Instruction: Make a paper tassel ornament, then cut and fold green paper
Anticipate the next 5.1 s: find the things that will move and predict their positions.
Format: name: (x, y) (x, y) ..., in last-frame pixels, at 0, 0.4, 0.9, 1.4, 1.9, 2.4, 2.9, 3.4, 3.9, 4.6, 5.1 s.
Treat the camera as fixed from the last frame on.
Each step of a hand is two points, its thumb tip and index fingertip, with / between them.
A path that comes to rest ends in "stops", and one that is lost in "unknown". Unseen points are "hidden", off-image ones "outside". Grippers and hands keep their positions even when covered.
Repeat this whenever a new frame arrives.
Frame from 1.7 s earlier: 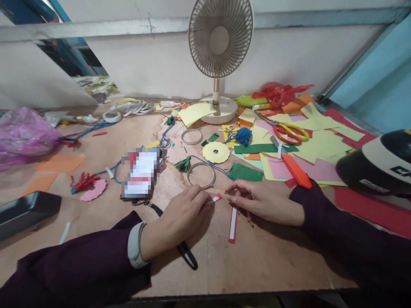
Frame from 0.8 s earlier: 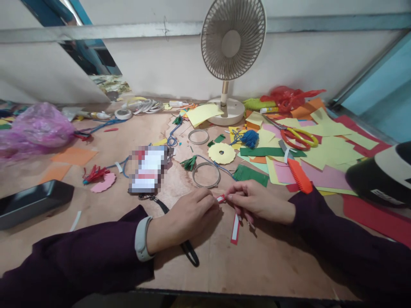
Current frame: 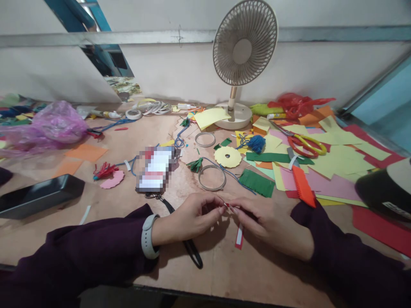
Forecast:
red paper strip: (226, 204) (227, 207) (225, 208) (224, 208) (226, 211) (226, 211) (224, 207) (225, 211) (268, 166) hidden hidden
white tape backing strip: hidden hidden hidden hidden hidden hidden hidden hidden (219, 208) (252, 187) (249, 180)
left hand: (227, 210)/(230, 212) (227, 212)/(229, 217) (227, 214)/(229, 218) (225, 215)/(225, 222) (226, 217)/(229, 222) (223, 219)/(228, 225) (229, 218)/(231, 220) (223, 218)/(225, 224) (221, 213)/(216, 217) (242, 204)/(248, 209) (236, 192)/(240, 198)
right hand: (235, 211)/(222, 207) (234, 214)/(218, 203) (234, 216)/(217, 206) (234, 220)/(214, 204) (232, 220)/(220, 216) (234, 217)/(220, 216) (233, 216)/(218, 211) (233, 218)/(218, 212) (289, 171)/(281, 174) (276, 173)/(260, 179) (267, 161)/(262, 166)

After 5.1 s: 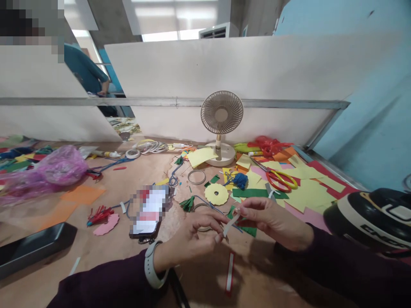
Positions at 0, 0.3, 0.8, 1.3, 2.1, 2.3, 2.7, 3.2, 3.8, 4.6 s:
white tape backing strip: (231, 222) (233, 187) (237, 170) (241, 156) outside stops
white tape backing strip: (271, 196) (271, 196) (271, 196) (271, 196) (271, 196) (271, 196) (268, 190) (268, 190) (267, 184) (230, 240)
left hand: (221, 236)/(224, 242) (223, 235)/(224, 247) (233, 261)/(235, 272) (237, 260)/(235, 277) (234, 248)/(234, 261) (222, 227)/(221, 234) (221, 225)/(220, 231) (222, 227)/(219, 237) (222, 227)/(220, 238) (230, 233)/(225, 242)
right hand: (239, 210)/(238, 212) (237, 177)/(237, 181) (227, 150)/(228, 153) (244, 148)/(247, 149) (271, 202)/(272, 209) (261, 210)/(263, 217) (271, 198)/(271, 202) (274, 190)/(268, 188) (268, 186)/(269, 188) (235, 239)/(231, 232)

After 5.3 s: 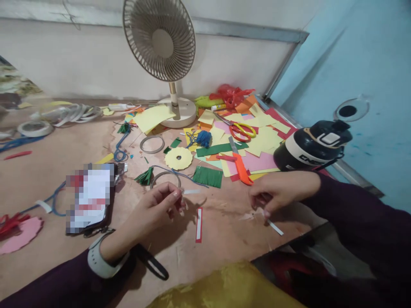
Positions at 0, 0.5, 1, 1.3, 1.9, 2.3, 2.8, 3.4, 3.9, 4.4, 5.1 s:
red paper strip with white tape: (199, 225) (199, 225) (199, 225) (199, 225) (199, 225) (197, 227) (195, 229) (200, 230) (198, 220) (207, 216) (201, 214)
white tape backing strip: (274, 226) (246, 211) (210, 192) (222, 168) (239, 136) stops
white tape backing strip: (191, 192) (195, 201) (189, 196) (185, 193) (182, 181) (185, 189) (180, 186) (184, 197) (186, 198) (191, 194) (190, 194)
left hand: (186, 191)/(181, 201) (188, 206)/(183, 215) (168, 210)/(175, 205) (165, 217)/(175, 208) (167, 202)/(171, 197) (170, 211)/(177, 204) (167, 207)/(173, 202) (170, 215)/(178, 210) (176, 218)/(178, 215) (195, 255)/(205, 216) (196, 266)/(203, 218)
right hand: (263, 219)/(257, 210) (239, 204)/(247, 205) (210, 189)/(212, 190) (223, 161)/(224, 161) (206, 215)/(202, 202) (203, 221)/(203, 216) (200, 230)/(199, 221) (209, 224)/(209, 226) (200, 221)/(197, 217) (218, 180)/(212, 178) (230, 156)/(231, 159)

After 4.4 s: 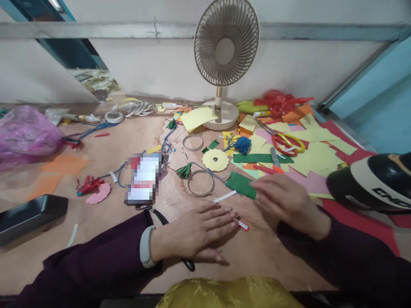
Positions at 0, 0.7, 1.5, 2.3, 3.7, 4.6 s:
red paper strip: (264, 169) (272, 164) (238, 122) (231, 124) (234, 126) (234, 126)
red paper strip with white tape: (241, 224) (234, 219) (232, 219) (231, 217) (233, 206) (236, 204)
orange utility knife: (278, 169) (278, 169) (278, 169) (278, 169) hidden (257, 205)
left hand: (225, 258)/(239, 223) (224, 269)/(235, 224) (222, 209)/(229, 194) (222, 217)/(231, 210) (229, 258)/(236, 213) (238, 252)/(233, 215)
right hand: (259, 191)/(252, 186) (275, 168)/(274, 171) (243, 119)/(238, 115) (230, 131)/(228, 121) unknown

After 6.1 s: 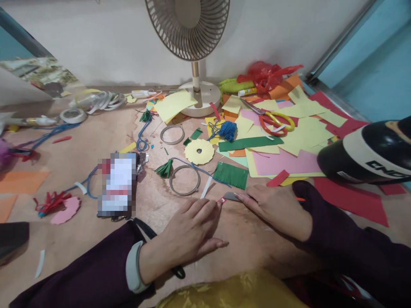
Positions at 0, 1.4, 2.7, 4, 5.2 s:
white tape backing strip: (206, 187) (206, 187) hidden (189, 194) (189, 194)

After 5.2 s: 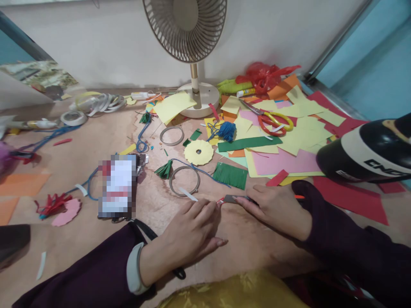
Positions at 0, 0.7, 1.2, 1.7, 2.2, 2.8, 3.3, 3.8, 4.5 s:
red paper strip with white tape: (220, 202) (222, 201) (220, 205) (215, 212) (216, 213) stops
left hand: (224, 243)/(221, 210) (224, 240)/(221, 210) (222, 220)/(221, 208) (225, 201)/(223, 200) (225, 198)/(223, 199) (225, 199)/(221, 201) stops

